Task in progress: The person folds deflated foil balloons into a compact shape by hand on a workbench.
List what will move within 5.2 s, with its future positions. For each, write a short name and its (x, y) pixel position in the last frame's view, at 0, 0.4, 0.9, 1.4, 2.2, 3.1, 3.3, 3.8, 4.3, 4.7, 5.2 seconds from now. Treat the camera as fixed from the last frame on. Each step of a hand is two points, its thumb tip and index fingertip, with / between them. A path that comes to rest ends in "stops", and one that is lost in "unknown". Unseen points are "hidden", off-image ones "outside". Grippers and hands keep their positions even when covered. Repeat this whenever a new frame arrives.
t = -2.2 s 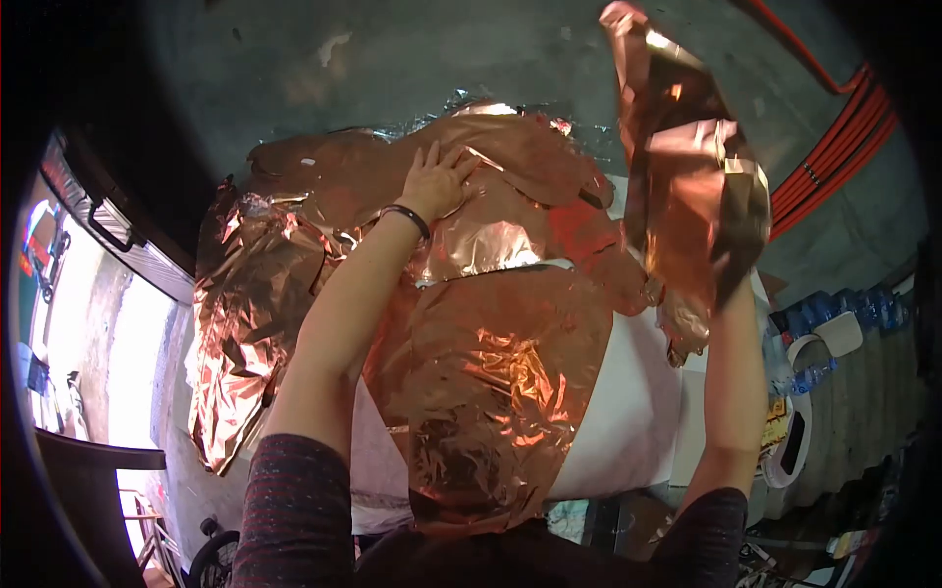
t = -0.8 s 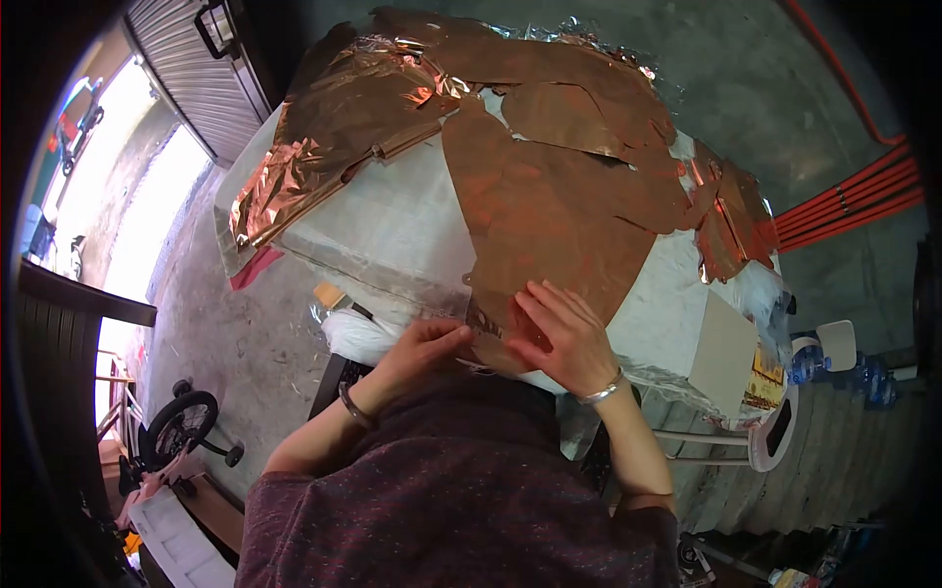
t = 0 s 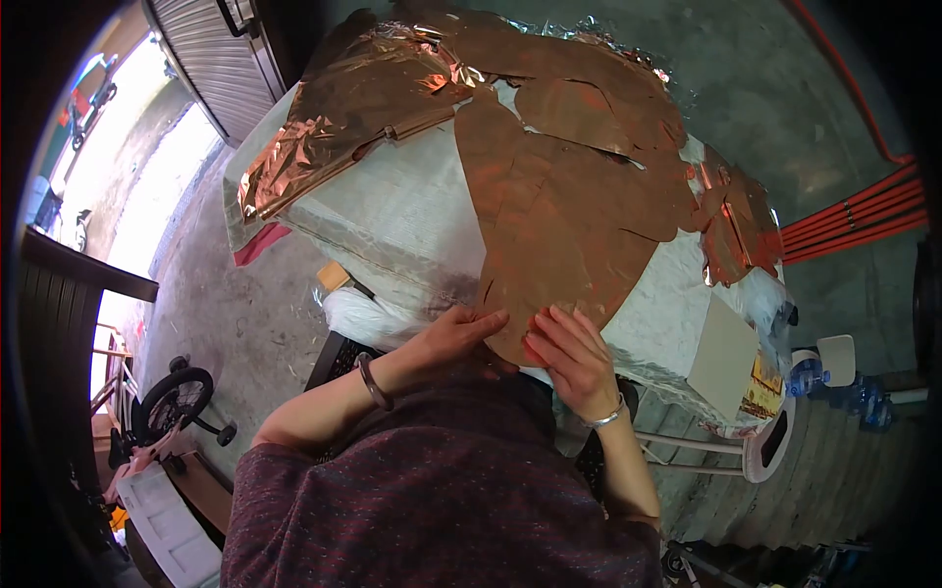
wide goblet-shaped copper foil balloon: (571, 235) (578, 235) (580, 244) (577, 262) (574, 264) (579, 273) (578, 270) (574, 260) (575, 267) (576, 268) (587, 271)
long bottle-shaped copper foil balloon: (497, 206) (492, 198) (488, 214) (484, 226) (485, 206) (481, 226) (481, 219) (482, 214) (484, 214) (487, 214) (497, 211)
left hand: (506, 306)/(513, 333) (508, 302)/(513, 340) (517, 338)/(528, 357) (494, 305)/(519, 318) (515, 333)/(517, 336) (516, 355)/(508, 372) (520, 355)/(514, 373) (521, 358)/(512, 374) (521, 352)/(514, 374) (523, 350)/(516, 369) (523, 347)/(519, 359)
right hand: (544, 359)/(536, 338) (596, 322)/(593, 305) (584, 340)/(582, 326) (561, 370)/(555, 353) (638, 316)/(642, 296) (562, 171)/(560, 159) (560, 173)/(561, 166) (535, 152)/(539, 148) (538, 161)/(543, 155) (539, 167)/(544, 158) (571, 171)/(581, 171)

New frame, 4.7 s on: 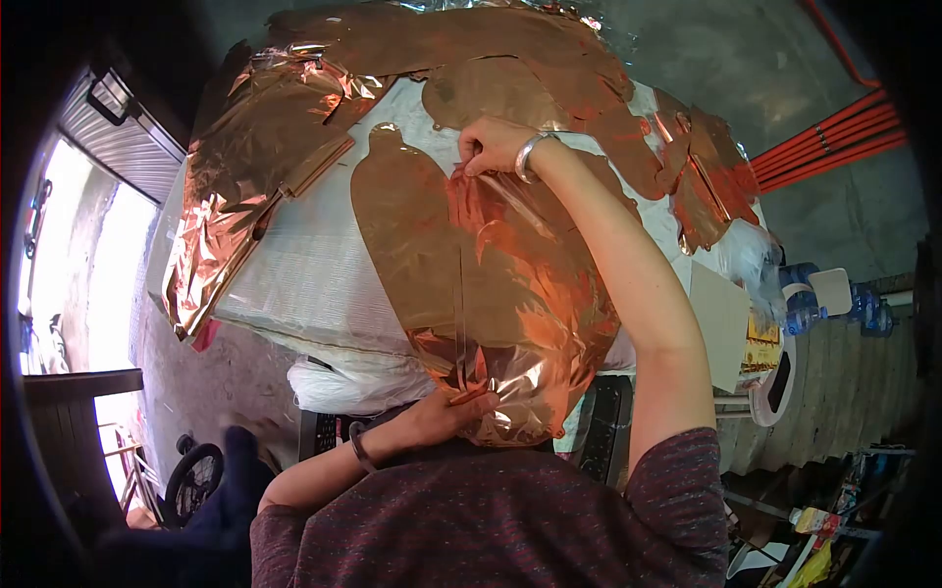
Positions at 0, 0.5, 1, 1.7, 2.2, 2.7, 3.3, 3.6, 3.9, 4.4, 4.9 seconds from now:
wide goblet-shaped copper foil balloon: (533, 288) (546, 291) (536, 283) (530, 276) (538, 282) (545, 276) (546, 272) (549, 270) (543, 265) (545, 258) (526, 239)
long bottle-shaped copper foil balloon: (415, 259) (425, 254) (419, 253) (418, 246) (420, 255) (426, 251) (432, 248) (432, 244) (430, 233) (428, 223) (423, 209)
pile of flat copper foil balloons: (503, 68) (503, 68) (503, 68) (503, 68) (503, 68) (503, 68) (503, 68) (503, 68) (515, 64) (512, 66) (475, 23)
left hand: (493, 397)/(492, 410) (491, 396)/(493, 402) (486, 393)/(490, 394) (478, 366)/(489, 369) (487, 385)/(492, 376) (504, 361)/(509, 369) (503, 359)/(513, 357) (507, 355)/(505, 385) (507, 357)/(501, 385) (506, 360)/(514, 369) (503, 357)/(500, 379)
right hand: (467, 173)/(470, 159) (505, 168)/(517, 166) (493, 165)/(501, 160) (493, 143)/(500, 128) (480, 222)/(482, 174) (487, 202)/(498, 155) (487, 196)/(498, 157) (482, 151)/(482, 133) (501, 114)/(500, 105) (577, 107)/(574, 84) (471, 12)/(465, 4)

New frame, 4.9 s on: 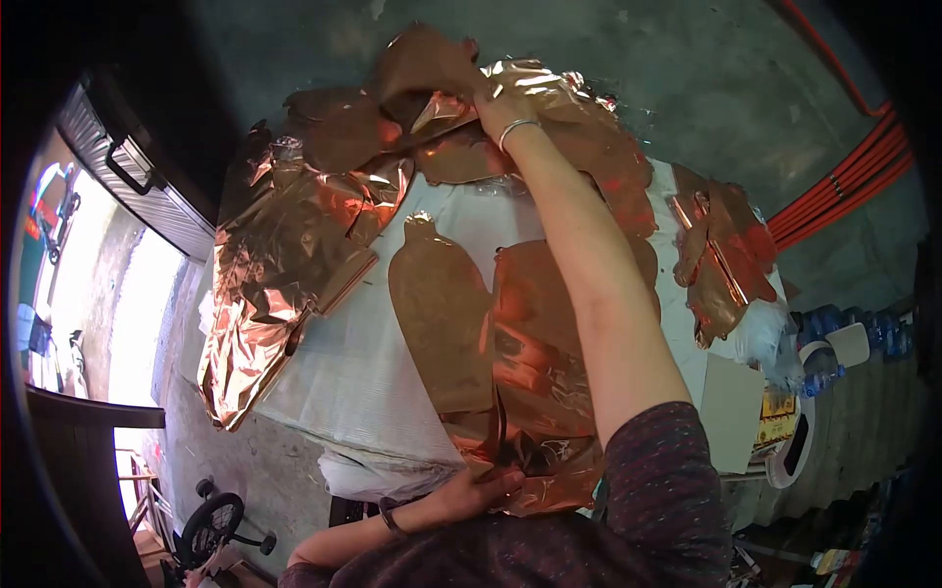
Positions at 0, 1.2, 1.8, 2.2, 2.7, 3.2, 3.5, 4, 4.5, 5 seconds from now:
wide goblet-shaped copper foil balloon: (545, 360) (567, 362) (559, 375) (557, 373) (561, 372) (560, 373) (562, 373) (567, 369) stops
long bottle-shaped copper foil balloon: (447, 331) (459, 361) (460, 362) (459, 361) (456, 361) (454, 360) (453, 362) (462, 374) stops
pile of flat copper foil balloons: (493, 115) (534, 136) stops
left hand: (520, 472)/(517, 487) (527, 471)/(536, 475) (519, 474)/(533, 473) (526, 478)/(533, 477) (524, 480)/(532, 473) (520, 483)/(527, 484) (512, 491)/(518, 493) (482, 350)/(497, 339) (496, 337)/(511, 324) (502, 339)/(516, 325)
right hand: (487, 104)/(482, 93) (557, 345)/(556, 309) (600, 470)/(574, 486) (575, 476)/(556, 472) (563, 492)/(549, 488) (562, 493)/(551, 494) (566, 484)/(553, 483) stops

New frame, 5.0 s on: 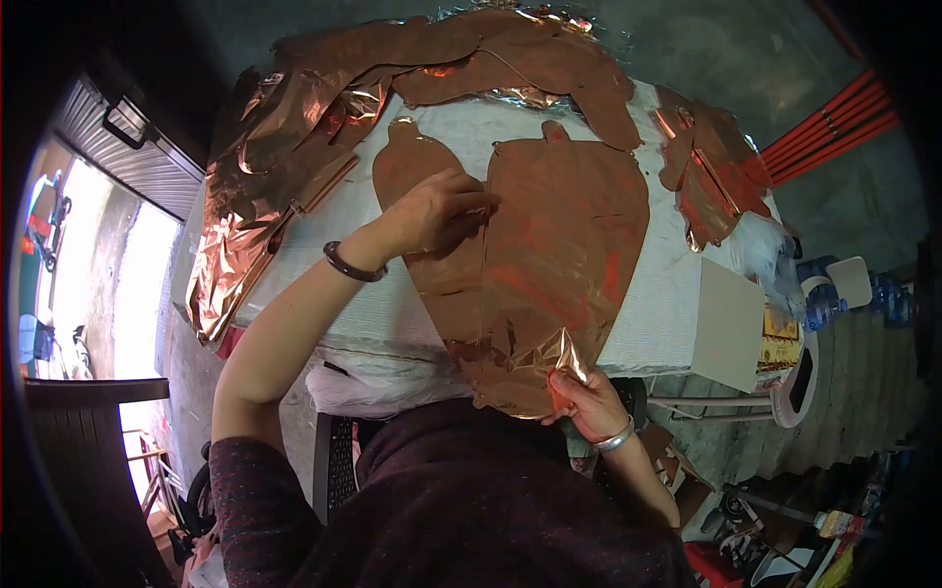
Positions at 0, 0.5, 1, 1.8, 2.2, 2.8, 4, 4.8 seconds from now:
wide goblet-shaped copper foil balloon: (559, 265) (558, 266) (551, 267) (568, 164) stops
long bottle-shaped copper foil balloon: (449, 268) (448, 266) (439, 270) (435, 212) stops
small lobed copper foil balloon: hidden hidden hidden (719, 178) (717, 175) (711, 192) (795, 152) (585, 254)
left hand: (479, 219)/(493, 205) (472, 198)/(481, 170) (480, 231)/(497, 202) (478, 252)/(499, 199) (483, 249)/(498, 202) stops
right hand: (557, 375)/(547, 374) (553, 376)/(546, 381) (553, 375)/(543, 371) (734, 173)/(742, 174) (709, 166)/(717, 152) (721, 164)/(720, 165) (832, 146)/(831, 150) (543, 283)/(536, 269)

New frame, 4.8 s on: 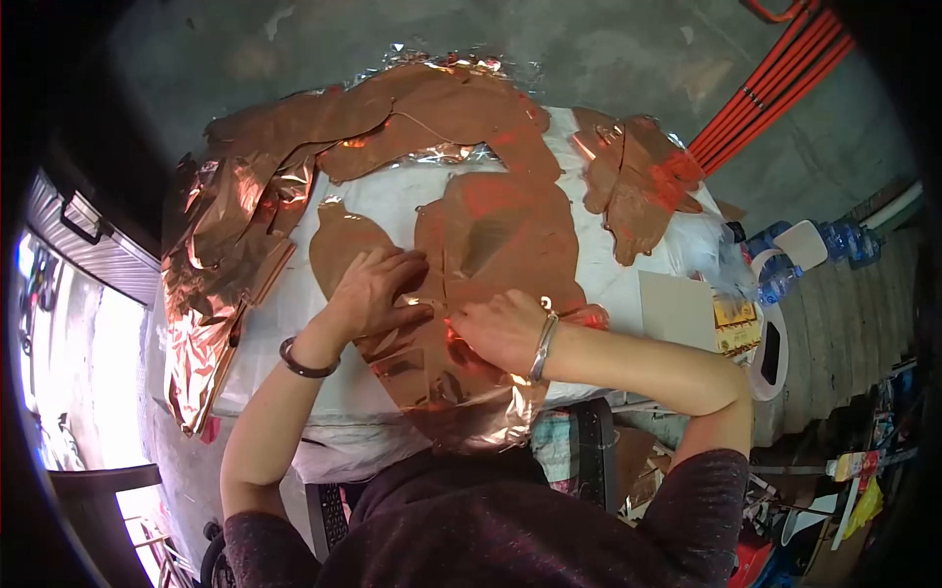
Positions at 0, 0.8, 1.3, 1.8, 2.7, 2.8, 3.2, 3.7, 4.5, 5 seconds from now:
small lobed copper foil balloon: (515, 301) (493, 330) (485, 343) (490, 338) (496, 333) (496, 334) (495, 334) (495, 339) stops
right hand: (479, 337)/(471, 325) (476, 385)/(468, 366) (507, 444)/(509, 441) (511, 432)/(507, 420) (519, 411)/(517, 414) (521, 410)/(519, 413) (552, 413)/(545, 411) (531, 417)/(520, 419) (511, 423)/(506, 425) (510, 423)/(506, 425)

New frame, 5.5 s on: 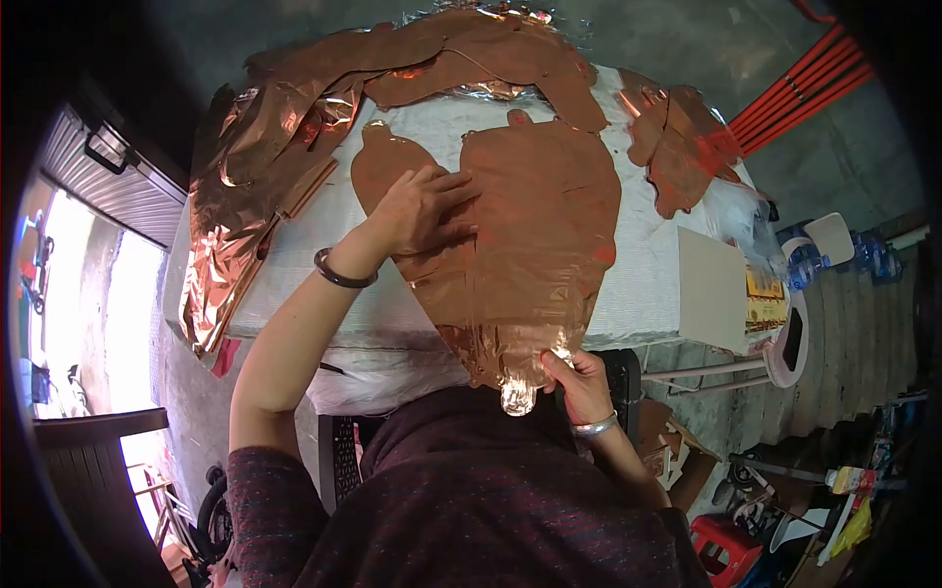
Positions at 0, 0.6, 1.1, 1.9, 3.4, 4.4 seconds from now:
right hand: (545, 357)/(539, 357) (545, 358)/(539, 357) (546, 355)/(541, 360) (546, 354)/(540, 358) (544, 355)/(537, 356) (622, 319)/(573, 306)

